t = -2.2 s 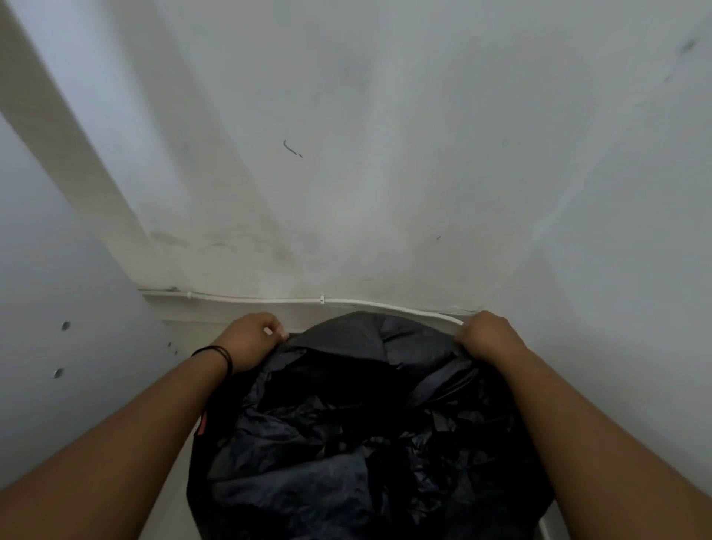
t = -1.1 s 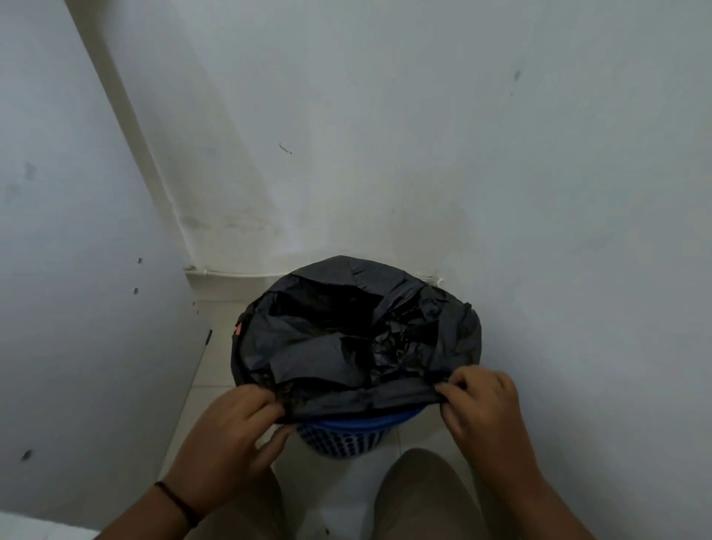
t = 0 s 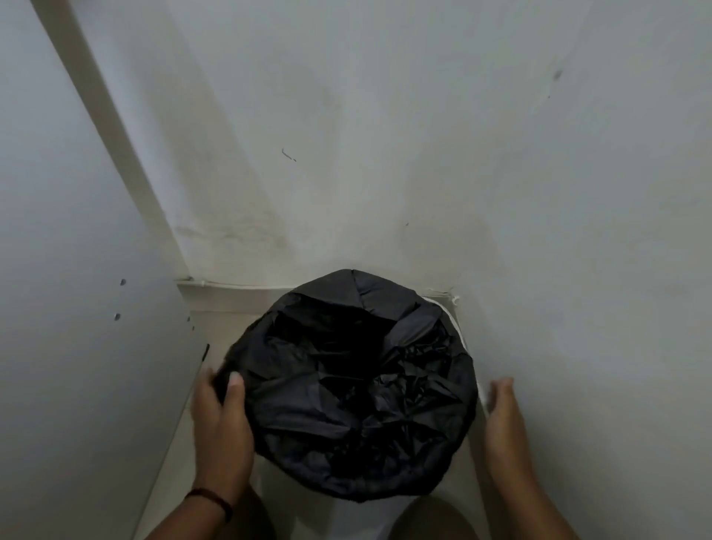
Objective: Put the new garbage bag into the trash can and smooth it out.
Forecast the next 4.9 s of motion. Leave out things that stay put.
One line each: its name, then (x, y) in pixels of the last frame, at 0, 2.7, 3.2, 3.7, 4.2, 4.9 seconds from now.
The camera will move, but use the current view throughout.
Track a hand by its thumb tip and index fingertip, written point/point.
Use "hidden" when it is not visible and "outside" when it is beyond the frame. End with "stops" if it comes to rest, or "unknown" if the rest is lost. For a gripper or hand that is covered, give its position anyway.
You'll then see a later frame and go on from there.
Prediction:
black garbage bag: (350, 384) (356, 407) (352, 409) (350, 407) (348, 374) (346, 354)
left hand: (248, 369)/(241, 362) (325, 410)/(329, 390) unknown
right hand: (503, 373)/(473, 378) (372, 428)/(364, 404) (354, 429)/(362, 421) (375, 422)/(371, 400) (377, 400)/(369, 389) (410, 301)/(410, 315)

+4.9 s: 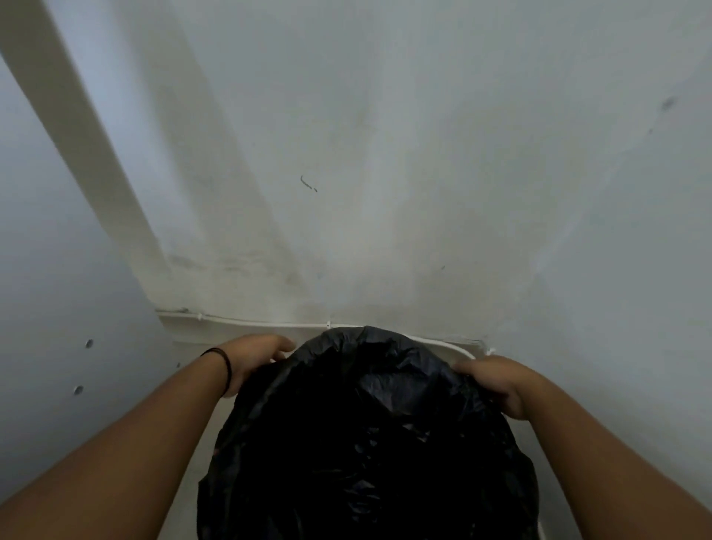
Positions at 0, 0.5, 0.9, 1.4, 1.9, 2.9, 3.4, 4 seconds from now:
black garbage bag: (367, 440) (379, 433) (370, 430) (369, 435) (375, 468) (380, 502) outside outside
left hand: (297, 350)/(296, 372) (304, 350)/(305, 354) (297, 340)/(299, 346) (302, 353)/(302, 365) (259, 391)/(281, 394) (227, 489)/(264, 490) outside outside
right hand: (448, 372)/(449, 391) (452, 357)/(459, 374) (434, 338)/(443, 352) (435, 351)/(451, 368) (486, 406)/(466, 423) (552, 525)/(508, 516) outside outside

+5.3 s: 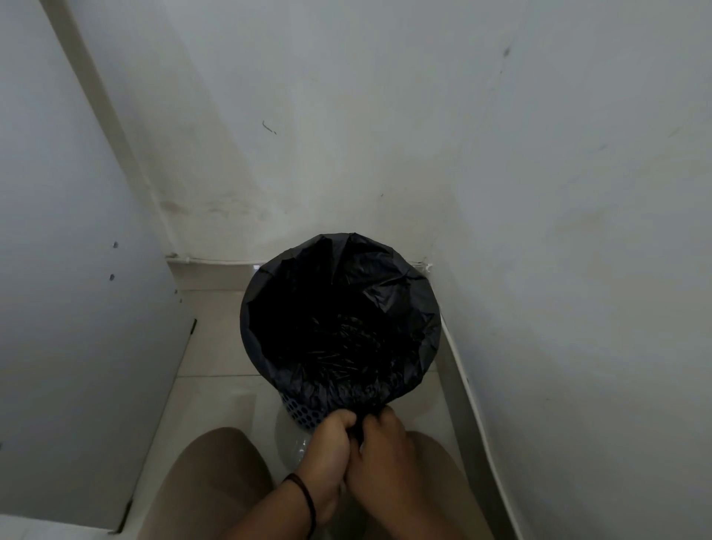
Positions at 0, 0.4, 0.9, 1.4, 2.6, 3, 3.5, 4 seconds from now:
black garbage bag: (340, 325) (340, 329) (342, 328) (342, 330) (335, 310) stops
blue perforated plastic trash can: (338, 345) (338, 345) (338, 345) (338, 345) (334, 325) stops
left hand: (357, 422)/(374, 425) (358, 426)/(369, 422) (358, 430)/(371, 423) (363, 423)/(367, 415) (357, 387)/(370, 370) (359, 388)/(373, 370) (355, 390)/(369, 374) (357, 384)/(371, 369)
right hand: (350, 421)/(355, 413) (359, 433)/(346, 427) (352, 436)/(358, 436) (368, 422)/(372, 427) (383, 389)/(381, 383) (387, 382)/(379, 379) (379, 396)/(372, 390) (374, 385)/(365, 385)

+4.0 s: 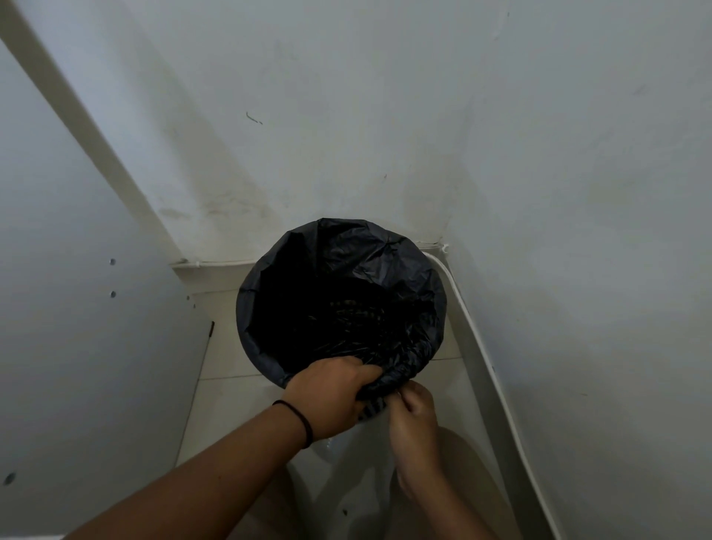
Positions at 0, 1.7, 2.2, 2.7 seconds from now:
black garbage bag: (342, 307) (356, 352) (361, 356) (365, 359)
blue perforated plastic trash can: (342, 323) (367, 373) stops
left hand: (366, 389)/(382, 371) (328, 422)/(326, 405) unknown
right hand: (386, 387)/(377, 388) (371, 415)/(378, 392) unknown

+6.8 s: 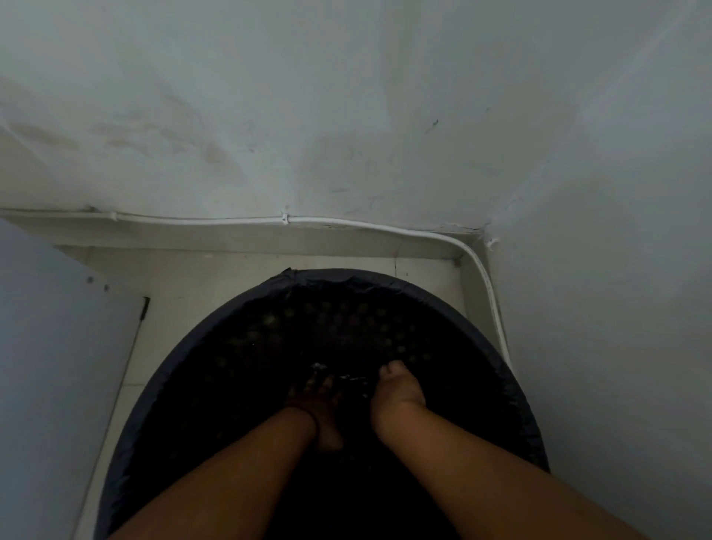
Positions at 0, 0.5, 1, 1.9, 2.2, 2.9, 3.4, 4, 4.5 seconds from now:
black garbage bag: (332, 412) (337, 406) (328, 427) (327, 424) (335, 414) (347, 472) (348, 512) (330, 300) (327, 281)
blue perforated plastic trash can: (332, 418) (332, 418) (332, 418) (332, 418) (332, 418) (332, 418) (352, 452) (340, 299) (339, 300)
right hand: (387, 412)/(369, 379) (371, 447)/(358, 421) (399, 492)/(389, 466) (393, 428)/(390, 425) (403, 448)/(397, 410) outside/(412, 509) outside (471, 312)/(483, 327) (478, 292)/(501, 311)

